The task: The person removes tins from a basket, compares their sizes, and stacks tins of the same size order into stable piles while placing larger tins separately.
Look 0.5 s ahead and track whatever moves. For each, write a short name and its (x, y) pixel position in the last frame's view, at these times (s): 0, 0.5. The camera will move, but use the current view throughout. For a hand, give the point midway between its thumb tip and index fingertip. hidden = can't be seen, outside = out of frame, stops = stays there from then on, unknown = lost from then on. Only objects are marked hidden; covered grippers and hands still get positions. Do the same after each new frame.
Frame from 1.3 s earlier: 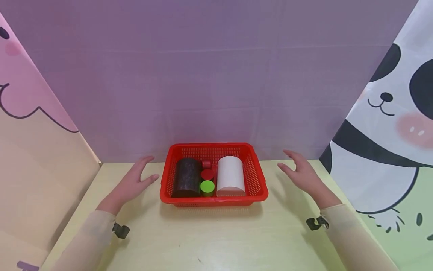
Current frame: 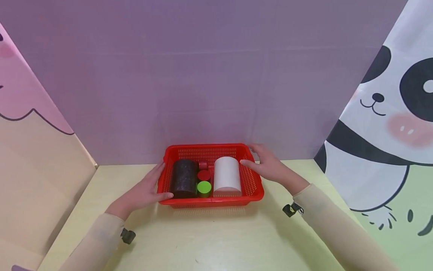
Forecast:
right hand: (250, 153) (238, 153)

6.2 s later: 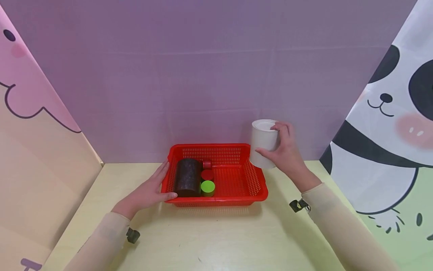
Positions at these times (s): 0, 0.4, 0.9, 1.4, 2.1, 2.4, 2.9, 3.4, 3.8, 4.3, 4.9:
large white tin: (264, 144) (272, 143) (275, 148) (270, 154) stops
right hand: (271, 139) (279, 139) (280, 145) (276, 150) (275, 155) (275, 156) (276, 158) (275, 158) (279, 153) (281, 147) (256, 149)

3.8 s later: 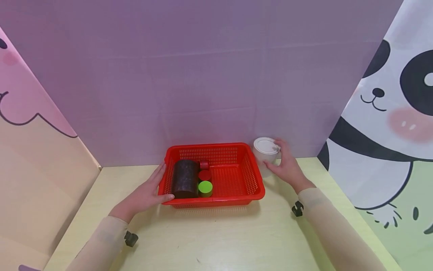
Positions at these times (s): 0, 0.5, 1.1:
right hand: (275, 152) (277, 145) (253, 148)

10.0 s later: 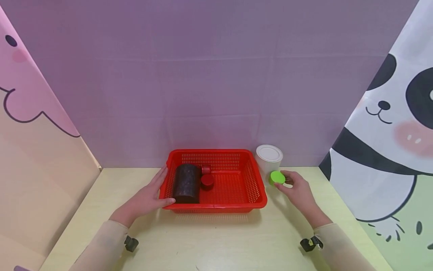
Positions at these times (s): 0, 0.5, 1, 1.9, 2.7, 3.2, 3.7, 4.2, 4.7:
small green tin: (277, 178) (275, 185) (274, 185) (273, 187) (272, 189) (272, 189) (272, 189) (272, 189) hidden
right hand: (283, 176) (281, 182) (279, 183) (278, 184) (283, 172) (266, 165) (248, 162) (233, 160) (222, 159)

